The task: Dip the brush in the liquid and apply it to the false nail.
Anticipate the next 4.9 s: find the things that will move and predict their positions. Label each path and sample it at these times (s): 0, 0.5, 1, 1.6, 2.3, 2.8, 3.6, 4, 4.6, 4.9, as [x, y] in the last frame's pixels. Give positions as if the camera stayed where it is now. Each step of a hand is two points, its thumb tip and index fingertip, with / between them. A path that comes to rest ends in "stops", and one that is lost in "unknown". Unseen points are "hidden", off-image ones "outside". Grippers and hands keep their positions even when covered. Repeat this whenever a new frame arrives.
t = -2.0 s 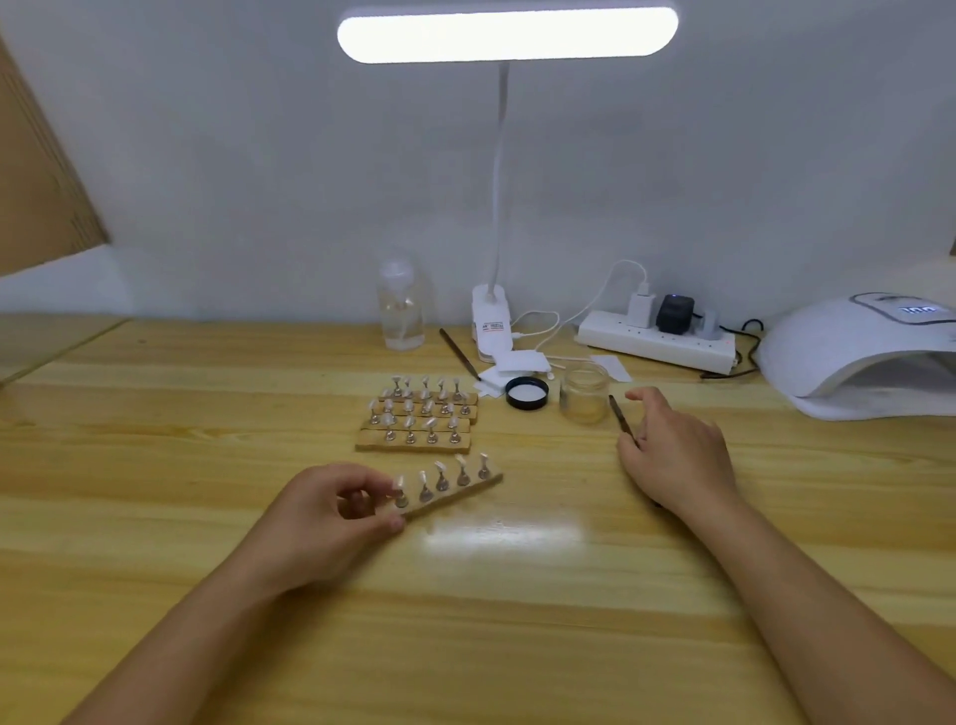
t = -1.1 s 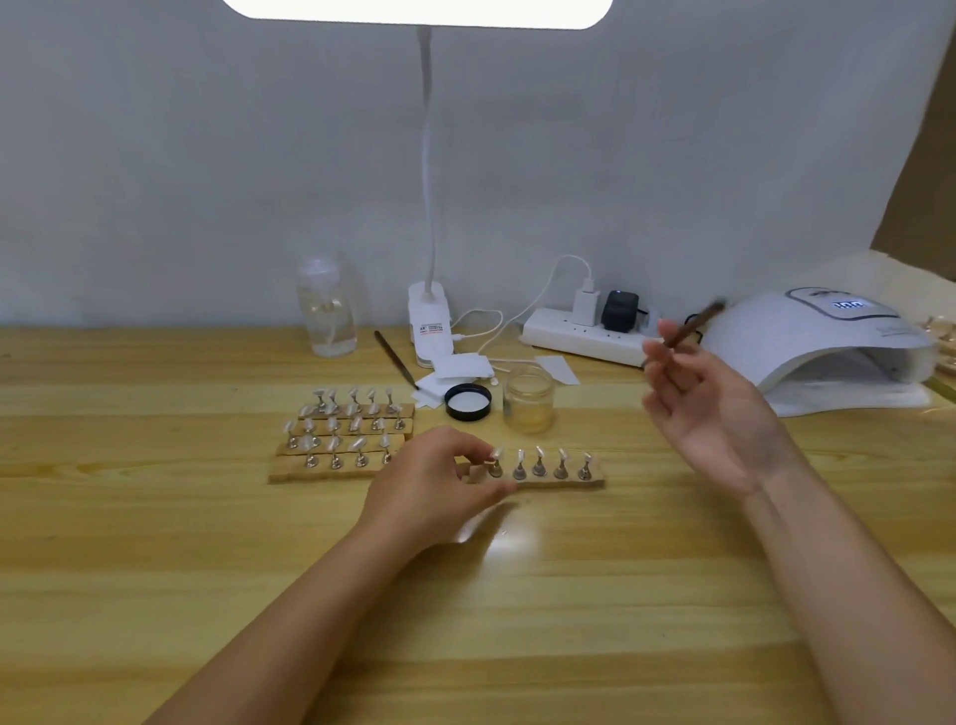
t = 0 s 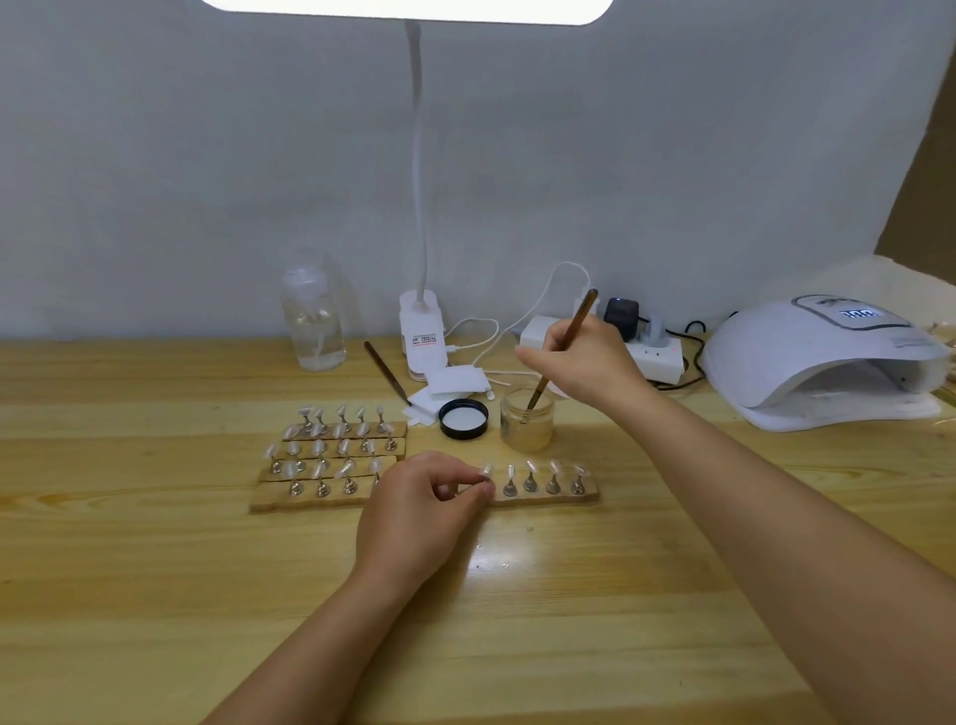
brown nail brush: [562, 351] [619, 348] [673, 340] [652, 492] [651, 525] [611, 546] [610, 554] [597, 545] [598, 534] [603, 536]
false nail on metal stand: [487, 475] [486, 475] [487, 474] [492, 478] [475, 487] [478, 497] stops
left hand: [494, 479]/[499, 482] [493, 479]/[501, 477] [498, 479]/[499, 472] [491, 480]/[497, 491] [473, 499]/[494, 483] [473, 504]/[497, 485] [468, 509]/[493, 492] [473, 508]/[497, 491] stops
right hand: [519, 345]/[547, 365] [588, 331]/[591, 355] [637, 307]/[641, 340] [605, 424]/[566, 438] [581, 442]/[558, 495] [544, 471]/[512, 510] [548, 480]/[507, 526] [535, 471]/[503, 508] [535, 462]/[505, 507] [537, 458]/[506, 510]

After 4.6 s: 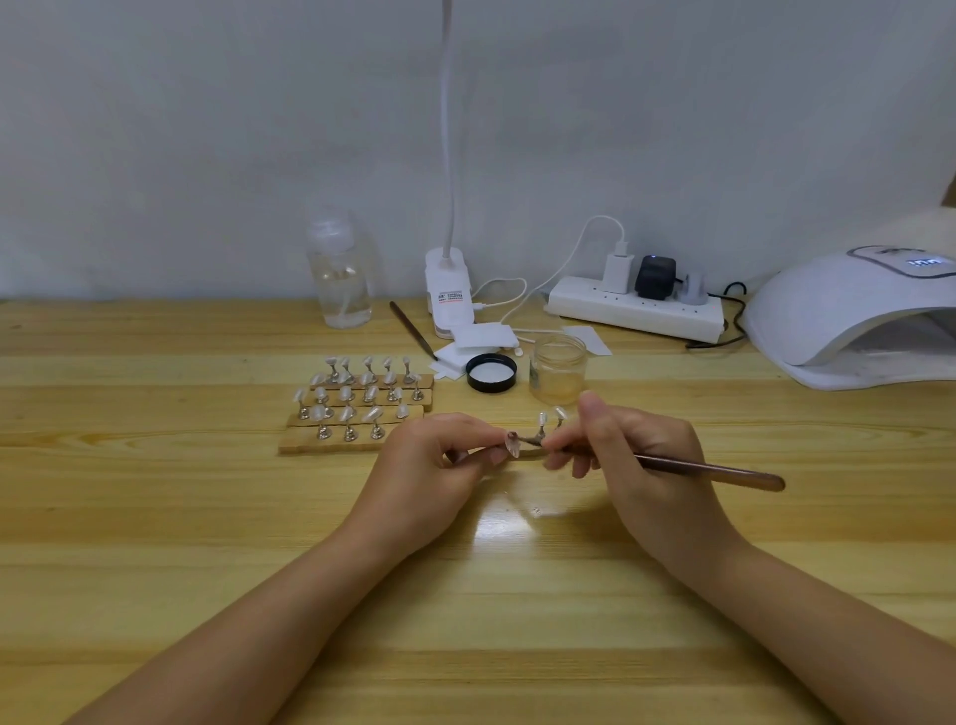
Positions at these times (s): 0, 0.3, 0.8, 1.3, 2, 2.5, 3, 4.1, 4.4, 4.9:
brown nail brush: [647, 460] [652, 461] [647, 457] [667, 462] [650, 464] [657, 466] [659, 472] [661, 465] [659, 461] [660, 474]
left hand: [504, 452]/[530, 436] [507, 449]/[531, 438] [505, 451]/[532, 440] [517, 448]/[517, 441] [509, 456]/[516, 444] [511, 452]/[514, 446] [513, 451]/[509, 451] stops
right hand: [573, 399]/[540, 446] [576, 393]/[541, 449] [584, 389]/[543, 438] [604, 392]/[553, 437] [575, 400]/[538, 440] [578, 401]/[541, 442] [584, 406]/[544, 456] [583, 400]/[547, 453] [578, 395]/[546, 447] [583, 410]/[540, 458]

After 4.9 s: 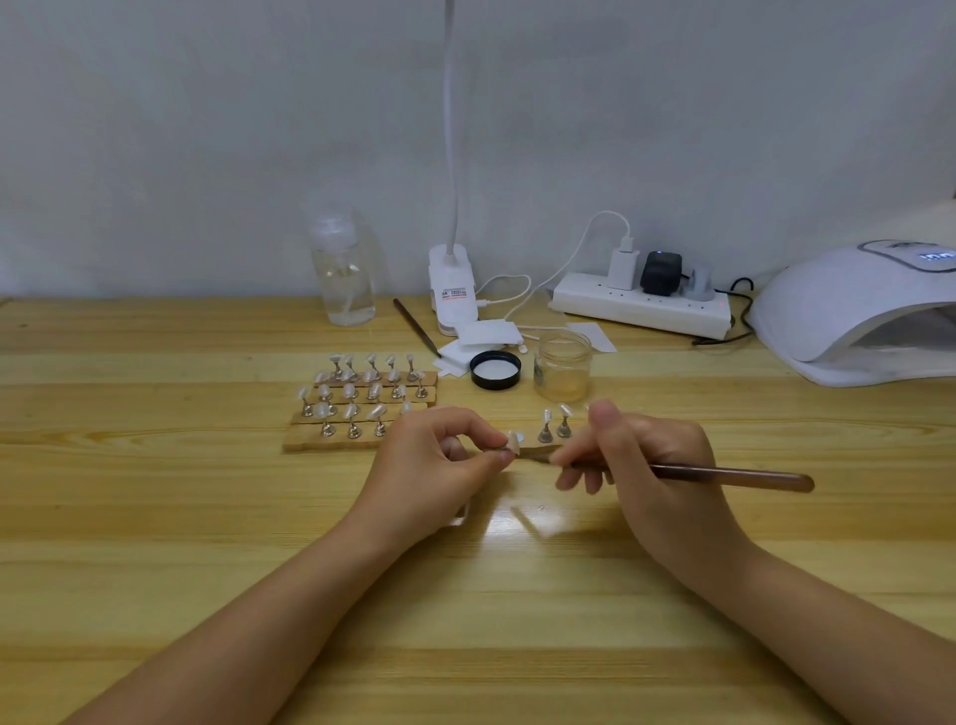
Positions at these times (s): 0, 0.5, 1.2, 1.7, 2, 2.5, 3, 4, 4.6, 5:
left hand: [512, 446]/[510, 450] [518, 442]/[519, 445] [513, 440]/[526, 435] [507, 448]/[526, 437] [509, 447]/[526, 438] [511, 445]/[527, 432] [517, 445]/[531, 437] [527, 445]/[532, 432] [522, 442]/[510, 454] [518, 443]/[505, 449]
right hand: [588, 406]/[545, 455] [575, 410]/[546, 472] [588, 396]/[549, 441] [593, 400]/[548, 457] [582, 403]/[550, 458] [577, 399]/[549, 455] [588, 391]/[554, 457] [609, 400]/[561, 460] [585, 389]/[545, 442] [571, 400]/[539, 456]

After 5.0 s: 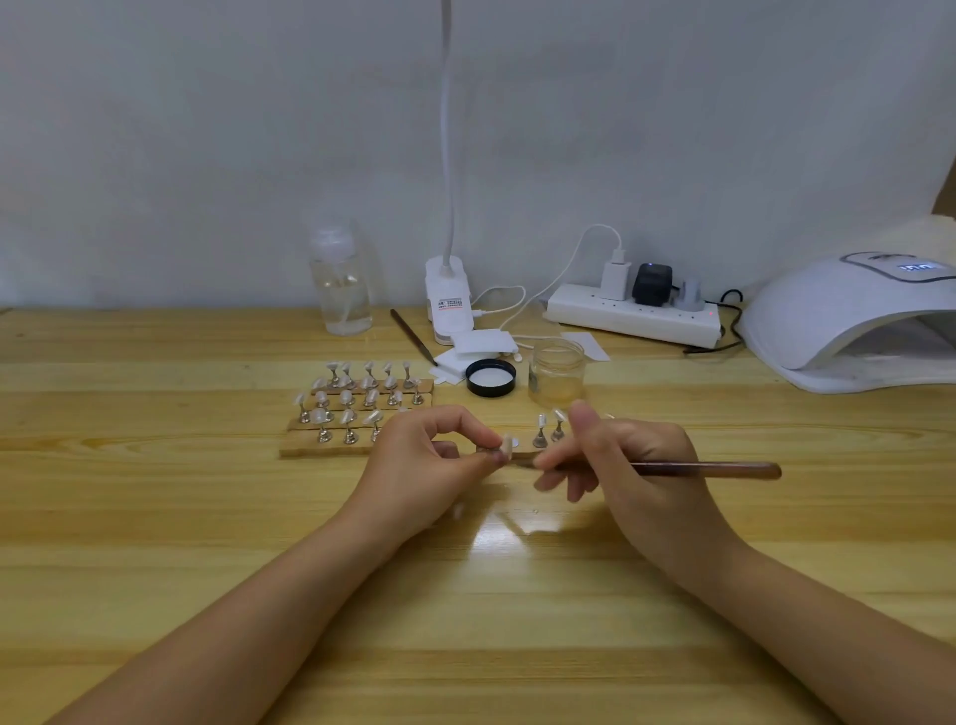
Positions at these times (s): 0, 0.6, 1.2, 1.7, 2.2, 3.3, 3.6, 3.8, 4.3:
left hand: [513, 446]/[501, 452] [513, 445]/[501, 447] [515, 444]/[506, 451] [511, 445]/[501, 448] [516, 445]/[513, 447] [518, 445]/[524, 436] [517, 448]/[523, 440] [514, 451]/[523, 440] [510, 457]/[519, 448]
right hand: [564, 401]/[533, 456] [578, 395]/[543, 452] [580, 397]/[537, 441] [571, 391]/[532, 441] [570, 390]/[533, 440] [580, 387]/[541, 446] [570, 399]/[542, 458] [571, 396]/[539, 459] [579, 406]/[540, 462]

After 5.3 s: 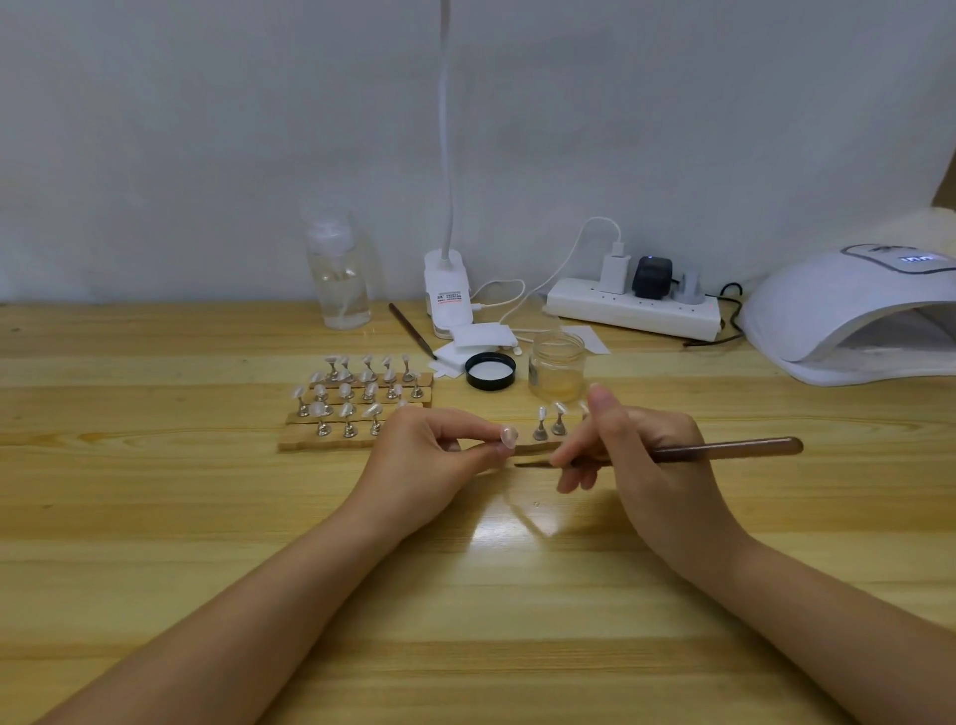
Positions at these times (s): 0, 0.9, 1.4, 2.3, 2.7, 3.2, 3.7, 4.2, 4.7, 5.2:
brown nail brush: [657, 454] [657, 452] [644, 463] [649, 466] [640, 455] [705, 426] [709, 420] [709, 418] [707, 417] [680, 286]
false nail on metal stand: [508, 439] [499, 437] [503, 443] [504, 440] [504, 437] [505, 384] [519, 422] stops
false nail on metal stand: [539, 425] [539, 425] [539, 425] [539, 425] [539, 425] [539, 425] [539, 425] [539, 425] [542, 421] [524, 403]
left hand: [517, 440]/[522, 428] [515, 435]/[505, 442] [508, 443]/[503, 446] [508, 442]/[501, 445] [511, 442]/[503, 447] [513, 389]/[514, 384] [528, 421]/[521, 353] [567, 431]/[554, 359] [560, 428]/[547, 431] [535, 409]/[528, 407]
right hand: [575, 381]/[545, 447] [580, 383]/[547, 429] [569, 403]/[531, 452] [573, 403]/[532, 448] [561, 394]/[534, 435] [658, 351]/[600, 400] [664, 345]/[605, 397] [650, 343]/[611, 373] [637, 351]/[615, 368] [603, 262]/[641, 296]

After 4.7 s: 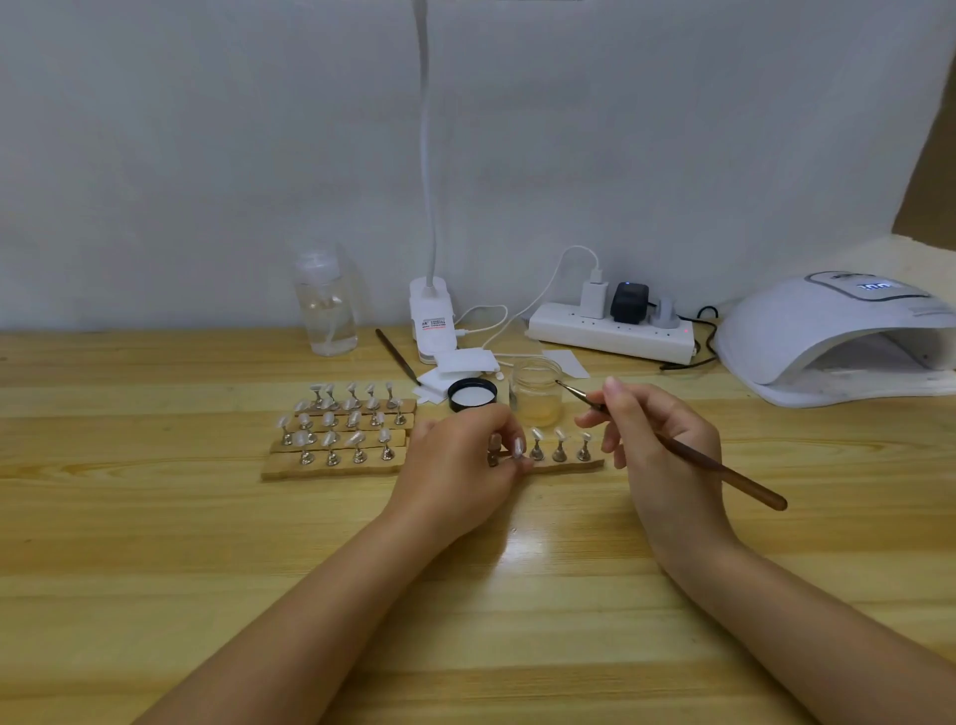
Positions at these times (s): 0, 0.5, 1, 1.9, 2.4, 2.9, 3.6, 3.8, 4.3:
brown nail brush: [671, 444] [645, 318] [572, 333] [676, 352] [658, 481] [654, 493] [641, 485] [639, 478] [640, 473]
false nail on metal stand: [517, 448] [497, 433] [495, 447] [491, 447] [503, 462] [504, 471] [504, 475] [503, 472] [500, 467]
left hand: [537, 454]/[522, 458] [509, 438]/[501, 437] [506, 465]/[513, 453] [494, 457]/[501, 445] [499, 475]/[512, 459] [498, 477]/[513, 465] [498, 481]/[513, 466] [500, 480]/[514, 468] [505, 473]/[513, 464]
right hand: [605, 381]/[584, 397] [574, 295]/[610, 327] [515, 340]/[560, 354] [619, 304]/[632, 352] [599, 412]/[553, 459] [582, 430]/[547, 491] [560, 425]/[538, 477] [572, 414]/[540, 470] [584, 409]/[543, 467]

